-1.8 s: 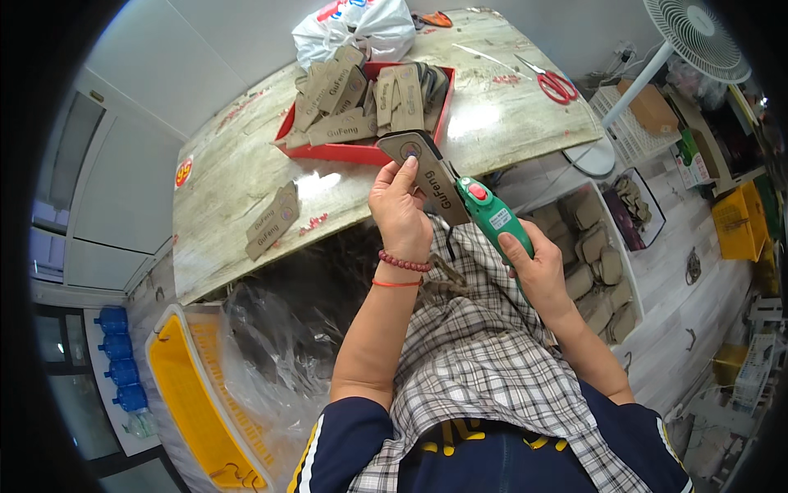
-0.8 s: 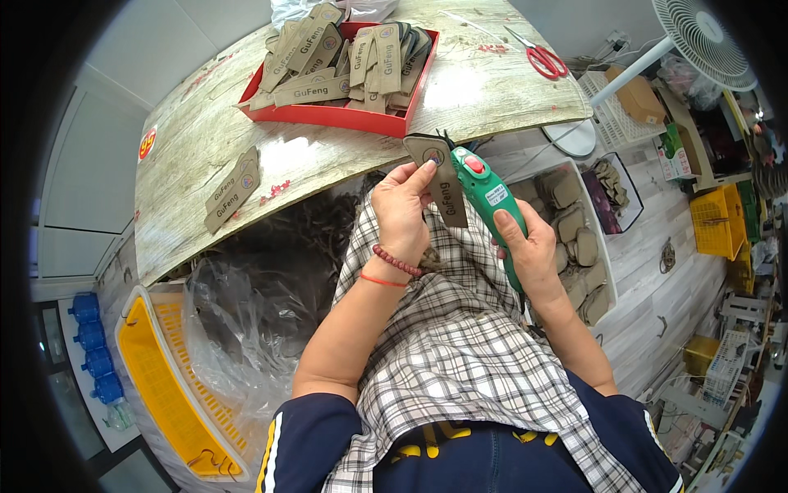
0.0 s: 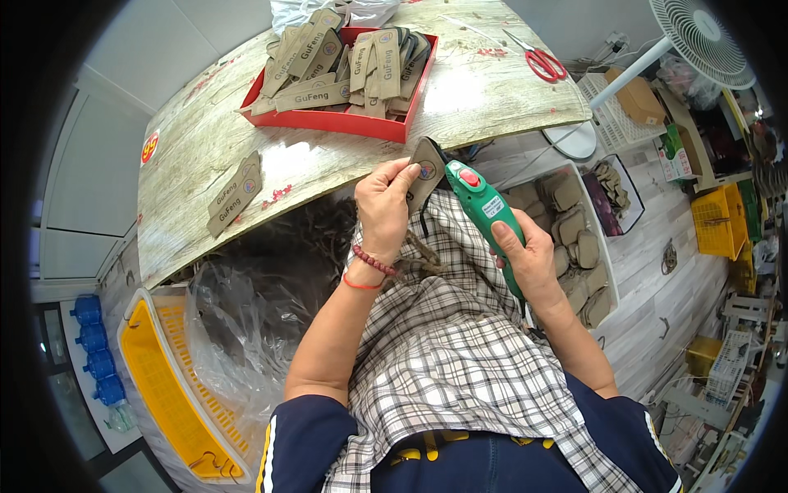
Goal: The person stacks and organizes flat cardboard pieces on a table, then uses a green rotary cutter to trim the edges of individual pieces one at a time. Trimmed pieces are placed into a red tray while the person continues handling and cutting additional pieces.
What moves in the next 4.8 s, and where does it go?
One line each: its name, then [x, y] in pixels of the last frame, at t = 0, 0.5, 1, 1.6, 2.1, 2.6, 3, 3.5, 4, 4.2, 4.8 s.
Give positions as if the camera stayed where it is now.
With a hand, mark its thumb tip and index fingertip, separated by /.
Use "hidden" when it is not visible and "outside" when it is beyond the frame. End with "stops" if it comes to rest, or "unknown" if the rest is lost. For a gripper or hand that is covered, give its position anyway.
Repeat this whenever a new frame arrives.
green electric cutter: [485, 207] [486, 207] [478, 213] [486, 205] [487, 210] [471, 226] [480, 222] [481, 214] [484, 206] [478, 199] [457, 169]
brown GuFeng label piece: [419, 180] [413, 189] [404, 180] [426, 184] [402, 188] [384, 193] [321, 189] [238, 193] stops
brown GuFeng label piece: hidden hidden hidden hidden hidden hidden hidden hidden hidden [350, 57] [365, 114]
left hand: [414, 169]/[418, 161] [413, 178]/[417, 175] [402, 162]/[409, 160] [414, 161]/[418, 157] [399, 174]/[406, 171] [386, 178]/[383, 176] [324, 173]/[322, 175] [332, 72]/[326, 81] [367, 50]/[353, 48] [343, 55]/[333, 54] [346, 98]/[341, 97]
right hand: [495, 224]/[489, 216] [498, 225]/[491, 215] [489, 229]/[484, 220] [496, 222]/[491, 215] [499, 227]/[495, 220] [483, 247]/[483, 232] [491, 236]/[488, 226] [490, 225]/[488, 219] [494, 221]/[492, 216] [489, 213]/[487, 209] [465, 187]/[467, 178]

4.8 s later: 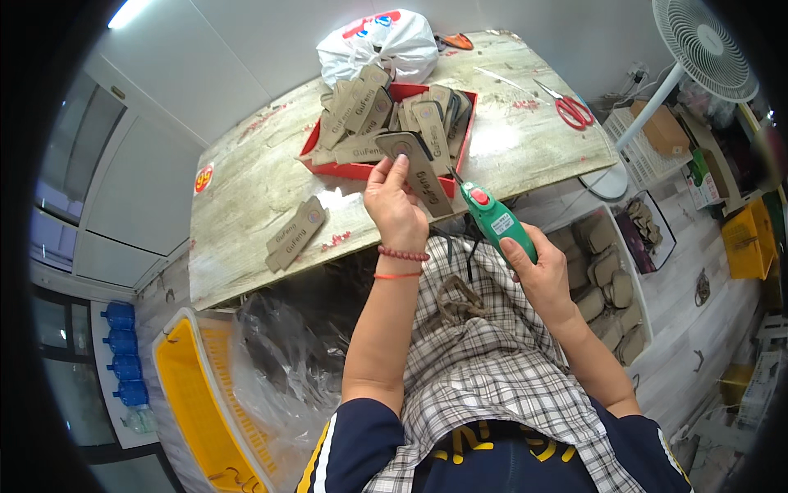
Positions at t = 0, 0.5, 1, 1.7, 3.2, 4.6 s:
green electric cutter: [497, 223] [514, 243] [514, 242] [514, 246] [523, 235] [526, 244]
brown GuFeng label piece: [419, 175] [465, 213] [468, 230] [455, 220] [312, 227] [312, 227]
brown GuFeng label piece: hidden hidden hidden hidden [418, 127] [471, 217]
left hand: [399, 157]/[394, 156] [451, 196]/[445, 195] [455, 215]/[454, 212] [451, 210]/[451, 200] [402, 110]/[400, 112] [465, 199]/[466, 193]
right hand: [505, 240]/[507, 230] [519, 260]/[520, 249] [521, 258]/[520, 248] [522, 262]/[520, 251] [529, 246]/[527, 237] [534, 259]/[531, 251]

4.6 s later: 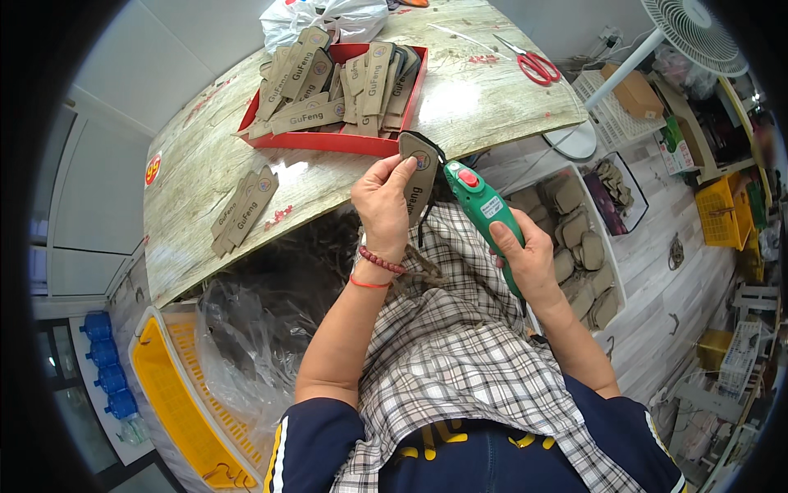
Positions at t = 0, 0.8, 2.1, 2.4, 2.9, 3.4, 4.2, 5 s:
brown GuFeng label piece: [417, 180] [418, 190] [247, 207] [247, 207] [247, 207] [247, 207] [247, 207] hidden
brown GuFeng label piece: hidden hidden hidden [373, 52] [408, 151] [436, 172] [412, 174] [255, 190]
left hand: [412, 160]/[414, 153] [418, 182]/[421, 178] [345, 77]/[336, 80] [376, 53]/[361, 52] [379, 126]/[376, 128] [413, 151]/[413, 150] [405, 156]/[408, 148] [247, 161]/[244, 155]

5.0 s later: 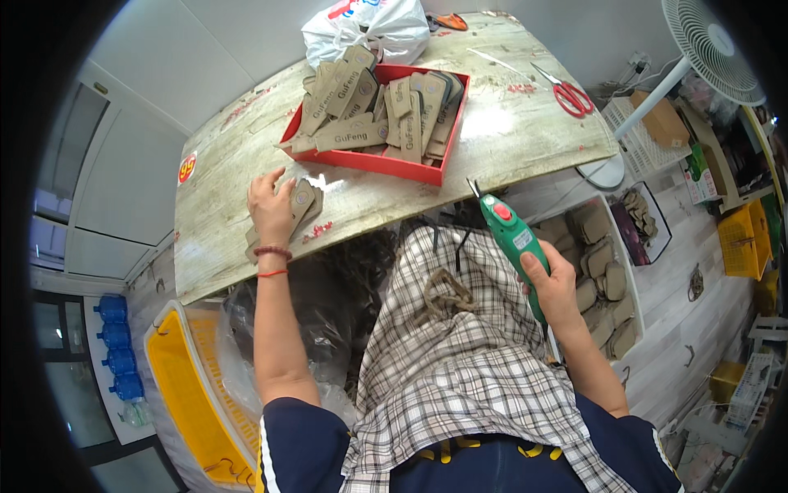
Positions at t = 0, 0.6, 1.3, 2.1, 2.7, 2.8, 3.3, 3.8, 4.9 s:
brown GuFeng label piece: [297, 205] [289, 220] [289, 220] [289, 220] [289, 220] [289, 220] [289, 220] [289, 220] hidden
brown GuFeng label piece: hidden [388, 79] [459, 194] [476, 227] [453, 212] [454, 214] [454, 227] [435, 219] [292, 221]
left hand: [290, 175]/[287, 169] [395, 88]/[387, 84] [445, 174]/[446, 169] [466, 206]/[465, 202] [444, 204]/[448, 190] [442, 205]/[446, 190] [446, 218]/[452, 204] [425, 205]/[432, 195] [409, 107]/[387, 99]

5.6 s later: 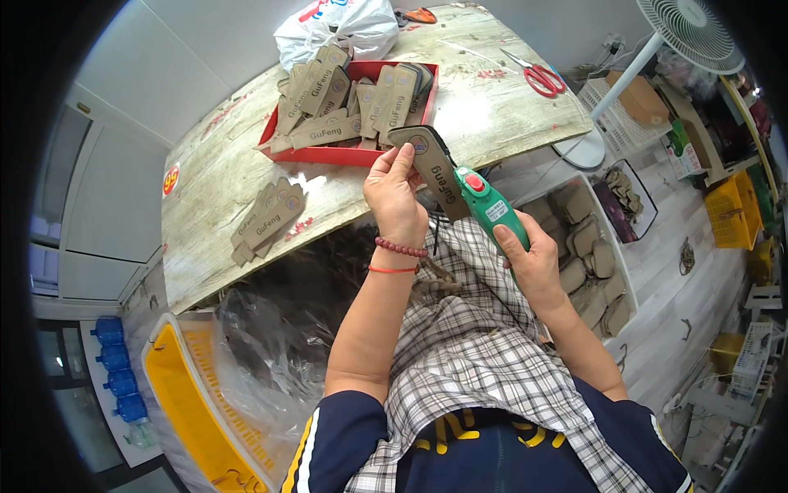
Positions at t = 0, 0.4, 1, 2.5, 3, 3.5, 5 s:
brown GuFeng label piece: [435, 171] [451, 185] [427, 189] [278, 224] stops
brown GuFeng label piece: hidden hidden hidden [410, 77] [413, 74] [407, 135] [435, 184]
left hand: [404, 144]/[403, 144] [426, 163]/[427, 162] [420, 165]/[422, 158] [415, 91]/[399, 80] [410, 91]/[405, 77] [390, 118]/[386, 111] [430, 171]/[428, 163]

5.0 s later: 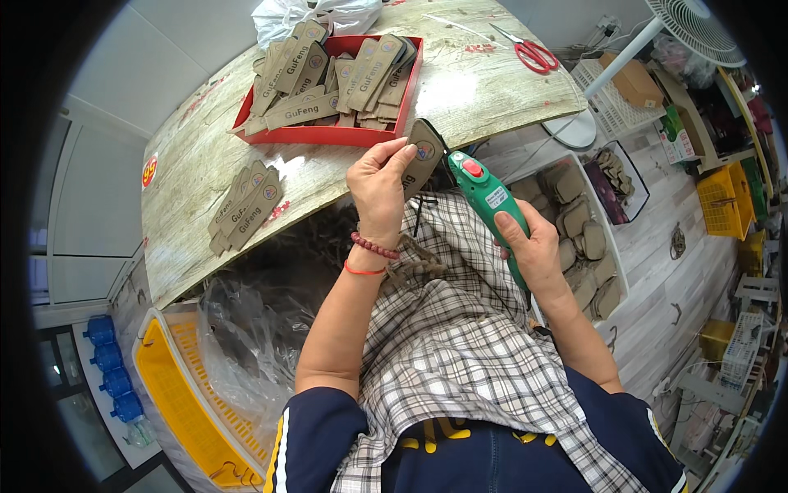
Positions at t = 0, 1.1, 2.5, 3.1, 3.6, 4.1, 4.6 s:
brown GuFeng label piece: [416, 163] [260, 189] [259, 210] [259, 210] [259, 210] [259, 210] hidden
brown GuFeng label piece: hidden hidden [428, 158] [437, 177] [415, 169] [405, 176] [280, 178]
left hand: [412, 148]/[410, 140] [264, 158]/[258, 154] [408, 132]/[407, 133] [426, 154]/[425, 152] [412, 154]/[415, 147] [399, 167]/[401, 161] [285, 138]/[281, 134]

